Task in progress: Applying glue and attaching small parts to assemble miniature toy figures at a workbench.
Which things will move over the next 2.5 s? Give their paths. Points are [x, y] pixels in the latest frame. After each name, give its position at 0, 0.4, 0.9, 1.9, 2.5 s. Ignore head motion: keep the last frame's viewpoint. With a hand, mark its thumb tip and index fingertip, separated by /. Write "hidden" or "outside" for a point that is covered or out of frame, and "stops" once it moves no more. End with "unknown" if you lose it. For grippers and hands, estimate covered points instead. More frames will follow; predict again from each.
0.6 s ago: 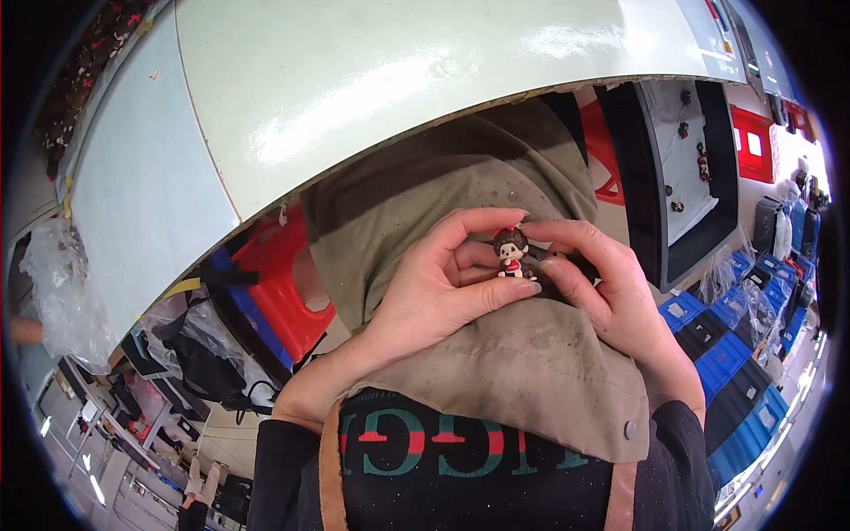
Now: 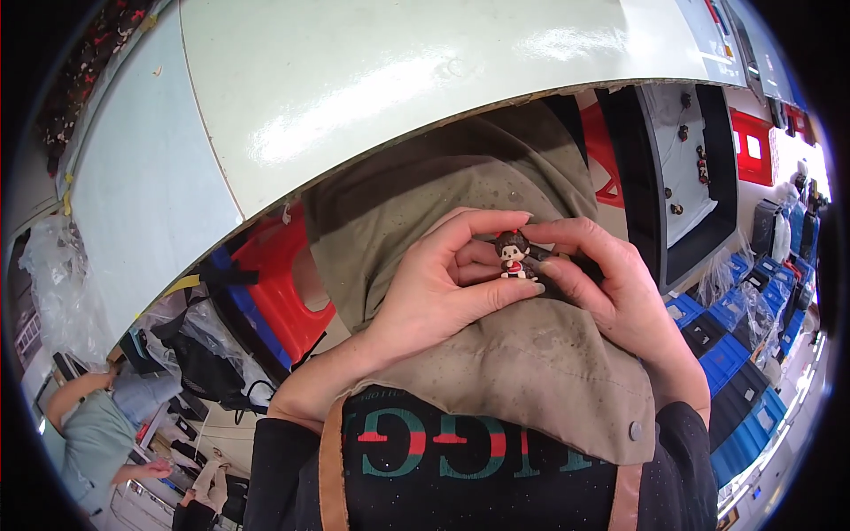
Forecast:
small brown-haired toy figure in red and white: [513, 256] [509, 245] [536, 255] [497, 280] [499, 273]
left hand: [525, 286]/[522, 213] [523, 284]/[521, 214] [548, 293]/[528, 201] [504, 303]/[499, 227] [503, 296]/[500, 223]
right hand: [551, 264]/[535, 232] [551, 260]/[534, 233] [550, 237]/[543, 217] [530, 281]/[514, 258] [536, 284]/[518, 255]

